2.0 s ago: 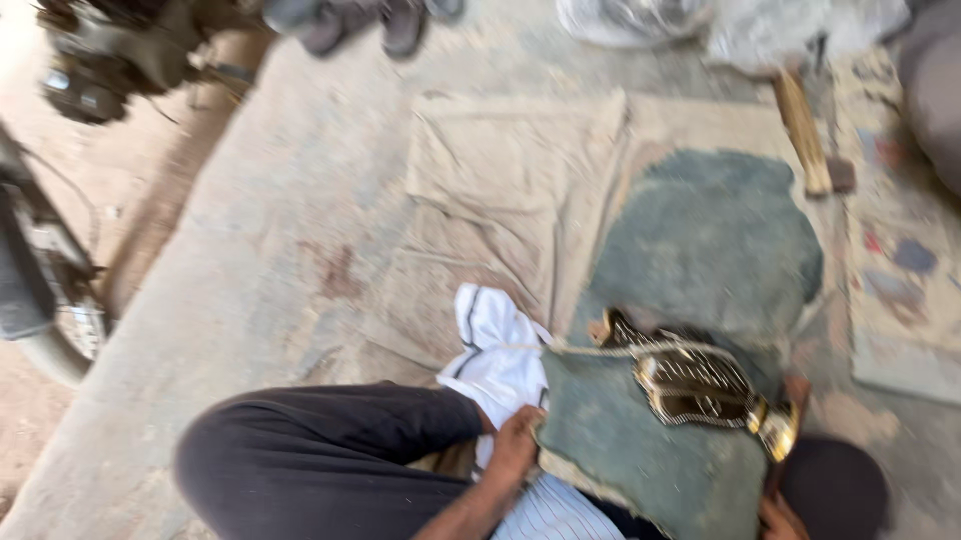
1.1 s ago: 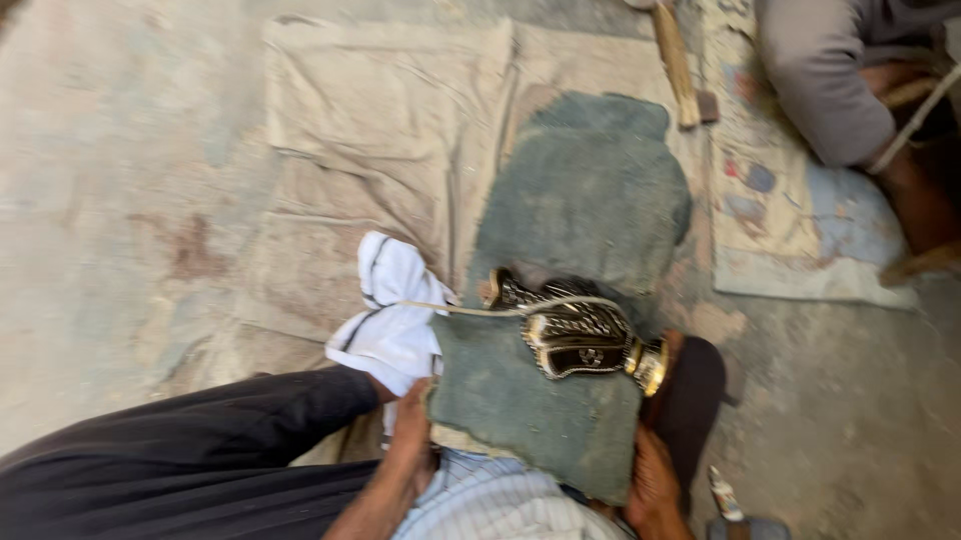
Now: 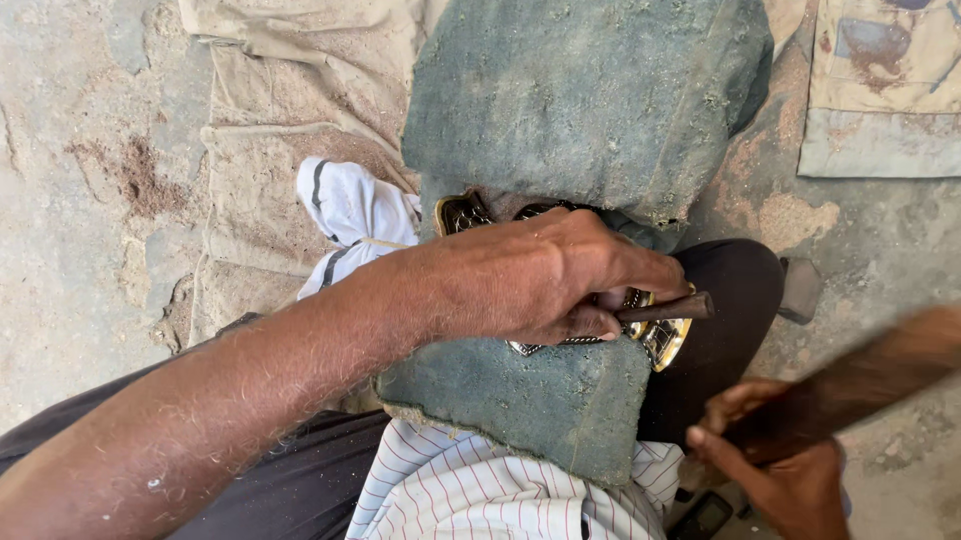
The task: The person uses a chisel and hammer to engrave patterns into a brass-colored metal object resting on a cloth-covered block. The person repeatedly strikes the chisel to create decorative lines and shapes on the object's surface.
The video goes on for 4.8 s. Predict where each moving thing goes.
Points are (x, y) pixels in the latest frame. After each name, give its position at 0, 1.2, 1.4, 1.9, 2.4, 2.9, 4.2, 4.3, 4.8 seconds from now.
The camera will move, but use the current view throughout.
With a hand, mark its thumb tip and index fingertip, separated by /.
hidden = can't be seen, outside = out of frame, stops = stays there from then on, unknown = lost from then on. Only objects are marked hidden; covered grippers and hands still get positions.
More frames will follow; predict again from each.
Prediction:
dark metal chisel: (649, 312) (662, 352) (654, 339) (628, 319) (713, 269) (712, 273) (687, 309) (690, 317) (683, 342)
wooden stick mallet: (848, 387) (851, 455) (851, 415) (843, 393) (874, 316) (851, 324) (864, 305) (892, 338) (878, 376)
left hand: (616, 341)/(679, 289) (621, 354)/(691, 334) (616, 353)/(691, 332) (603, 337)/(666, 296) (693, 296)/(737, 241) (686, 287)/(741, 241) (667, 336)/(713, 289) (669, 335)/(722, 292) (656, 332)/(706, 314)
right hand: (710, 429)/(743, 393) (718, 410)/(759, 405) (715, 397)/(749, 386) (736, 381)/(761, 375) (776, 375)/(818, 325) (758, 345)/(790, 320) (781, 353)/(797, 336) (781, 355)/(798, 342) (763, 372)/(788, 359)

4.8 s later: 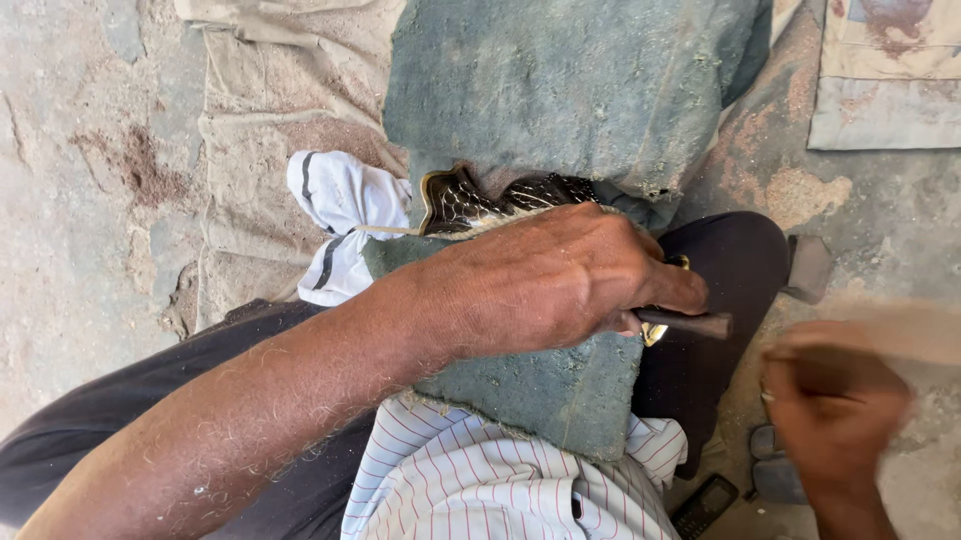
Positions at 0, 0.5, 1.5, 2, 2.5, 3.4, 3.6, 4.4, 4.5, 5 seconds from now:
dark metal chisel: (670, 320) (525, 181) (696, 267) (695, 314) (666, 225) (701, 256) (702, 282) (703, 322) (701, 314) (687, 255)
wooden stick mallet: (878, 353) (783, 340) (882, 316) (878, 391) (867, 180) (915, 325) (841, 335) (806, 378) (892, 427) (914, 364)
left hand: (643, 309)/(694, 290) (539, 224)/(531, 192) (673, 285)/(734, 243) (668, 302)/(729, 293) (654, 259)/(674, 197) (674, 281)/(729, 226) (663, 291)/(724, 255) (688, 309)/(718, 311) (674, 306)/(716, 295) (654, 259)/(708, 228)
right hand: (761, 351)/(786, 337) (742, 340)/(759, 326) (778, 346)/(793, 325) (754, 361)/(784, 363) (832, 293)/(847, 257) (820, 380)/(842, 343) (786, 418)/(805, 381) (734, 400)/(779, 387) (743, 396)/(776, 389) (835, 380)/(837, 354)

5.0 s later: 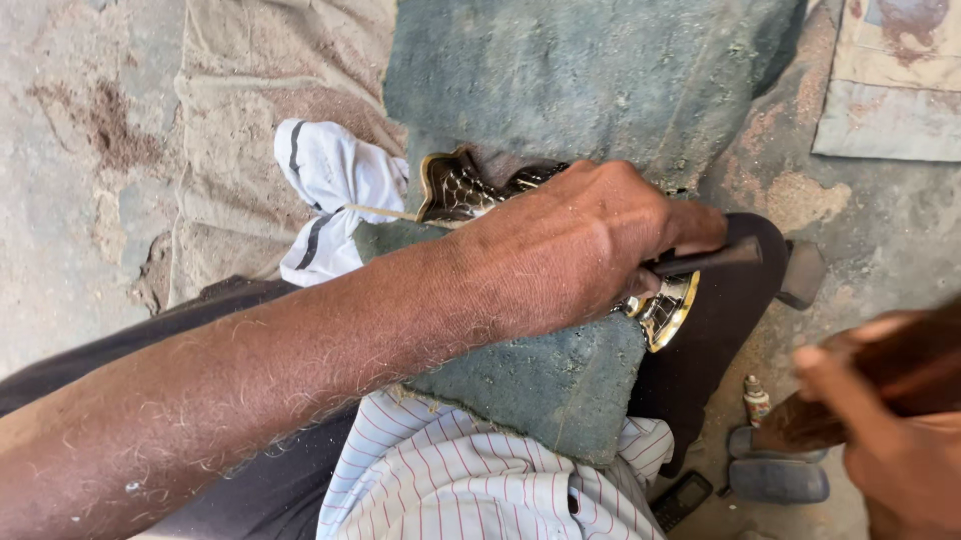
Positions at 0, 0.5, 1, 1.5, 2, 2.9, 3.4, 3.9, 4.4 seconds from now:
dark metal chisel: (694, 261) (645, 222) (582, 220) (564, 235) (695, 285) (696, 331) (695, 300) (658, 248) (599, 231)
wooden stick mallet: (893, 375) (884, 119) (878, 38) (781, 108) (880, 342) (876, 460) (889, 400) (904, 169) (875, 61)
left hand: (660, 263)/(717, 234) (637, 263)/(641, 208) (598, 264)/(567, 231) (602, 258)/(561, 259) (672, 302)/(734, 258) (667, 318)/(732, 313) (654, 318)/(731, 276) (644, 283)/(667, 224) (606, 276)/(577, 242)
right hand: (816, 387)/(820, 361) (841, 259)/(852, 191) (845, 174)/(841, 84) (884, 163)/(912, 93) (767, 382)/(807, 349) (737, 402)/(766, 407) (787, 379)/(807, 376) (827, 328)/(845, 312) (834, 224)/(846, 190)

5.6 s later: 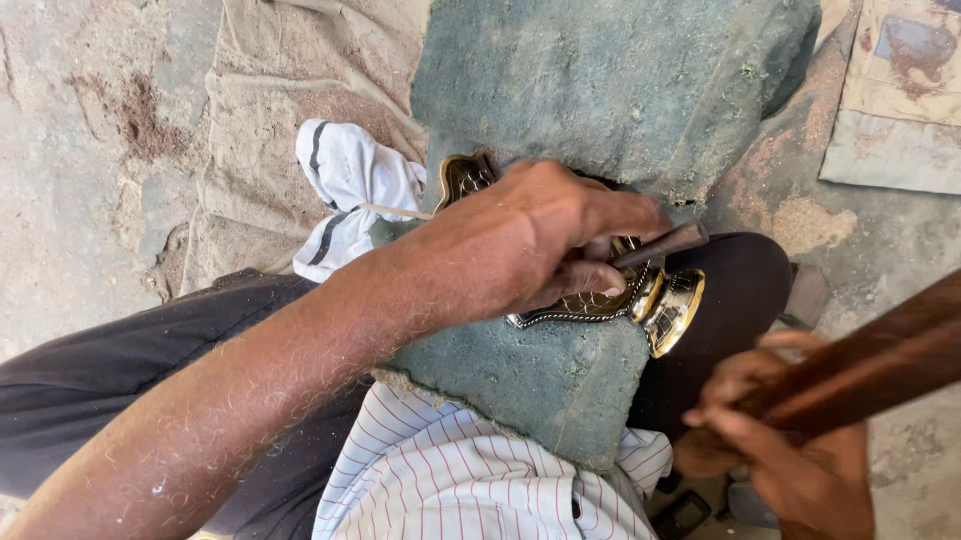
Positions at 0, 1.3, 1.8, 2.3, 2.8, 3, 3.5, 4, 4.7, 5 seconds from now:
dark metal chisel: (649, 251) (607, 223) (550, 224) (531, 228) (556, 222) (580, 220) (571, 232) (640, 236) (670, 312) (660, 254)
wooden stick mallet: (856, 372) (790, 176) (747, 160) outside (694, 128) (743, 156) (714, 138) (938, 336) (863, 426) (844, 447)
left hand: (630, 294)/(669, 226) (598, 269)/(611, 201) (570, 263)/(539, 230) (566, 255)/(514, 255) (576, 258)/(541, 234) (593, 264)/(568, 223) (589, 270)/(562, 241) (628, 274)/(653, 208) (623, 330)/(698, 300) (647, 282)/(701, 234)
right hand: (726, 409)/(767, 357) (808, 265)/(825, 203) (818, 193)/(837, 154) (839, 138)/(868, 121) (787, 174)/(794, 141) (815, 183)/(808, 140) (798, 205)/(768, 140) (828, 320)/(863, 261) (733, 456)/(769, 435) (743, 430)/(775, 412)

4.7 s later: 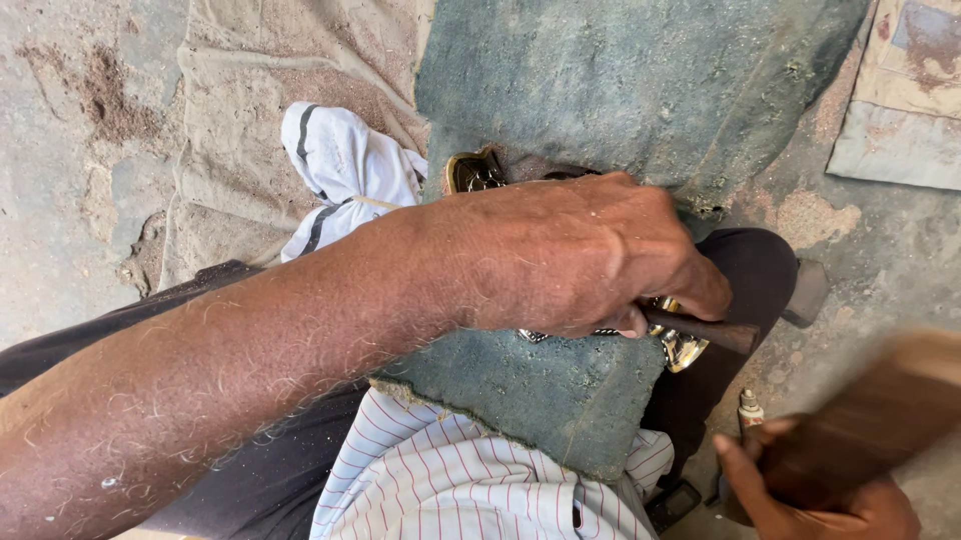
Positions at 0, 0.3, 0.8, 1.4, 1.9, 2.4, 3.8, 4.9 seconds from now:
dark metal chisel: (688, 326) (684, 268) (652, 257) (599, 222) (531, 239) (535, 238) (681, 320) (615, 244)
wooden stick mallet: (863, 428) (847, 452) (904, 321) (831, 110) (737, 142) (860, 34) (895, 415) (942, 257)
left hand: (637, 343)/(717, 312) (668, 298)/(730, 249) (633, 297)/(685, 227) (597, 272)/(591, 216) (557, 261)/(511, 264) (567, 258)/(521, 252) (635, 350)/(739, 306) (604, 292)/(654, 206)
right hand: (732, 454)/(769, 434) (746, 432)/(778, 415) (801, 380)/(841, 321) (824, 243)/(828, 212) (821, 146)/(814, 118) (834, 173)/(832, 138) (768, 453)/(797, 427) (827, 357)/(841, 306)

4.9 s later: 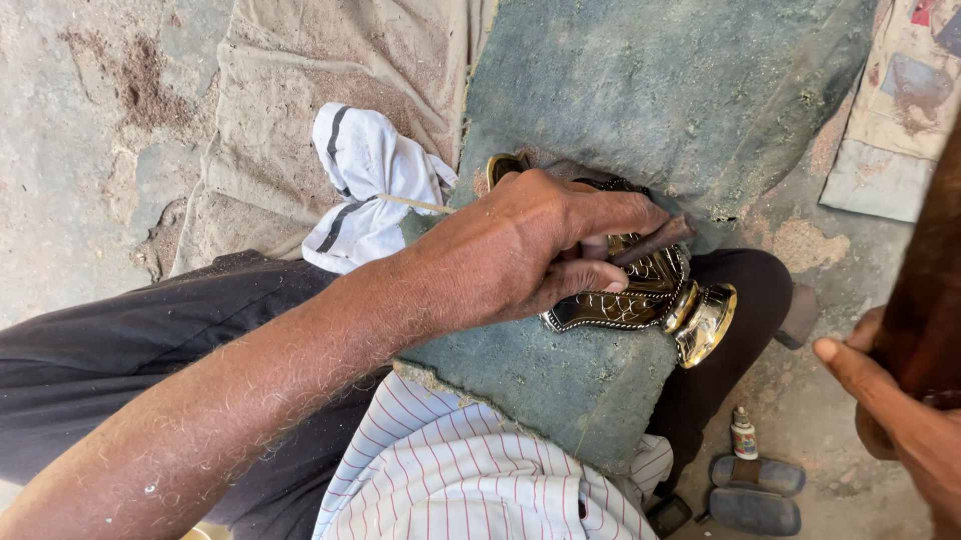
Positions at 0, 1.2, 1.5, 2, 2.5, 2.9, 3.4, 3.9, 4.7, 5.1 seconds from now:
dark metal chisel: (640, 249) (539, 231) (564, 230) (626, 235) (680, 297) (673, 291) (620, 231) (604, 226) (523, 222) (556, 218)
wooden stick mallet: (927, 285) (695, 79) (729, 85) (884, 119) (898, 440) (821, 366) (883, 440) (853, 127) (903, 22) (741, 86)
left hand: (627, 292)/(676, 216) (573, 256)/(527, 252) (586, 263)/(550, 247) (630, 279)/(631, 213) (638, 330)/(709, 280) (639, 322)/(706, 267) (615, 281)/(629, 205) (604, 274)/(607, 209) (558, 253)/(518, 246) (576, 261)/(553, 209)
right hand: (819, 374)/(833, 327) (829, 191)/(814, 136) (815, 202)/(805, 152) (850, 287)/(865, 249) (770, 426)/(794, 425) (845, 385)/(815, 395) (915, 393)/(913, 381) (815, 248)/(819, 223) (807, 154)/(816, 118) (782, 185)/(795, 141)

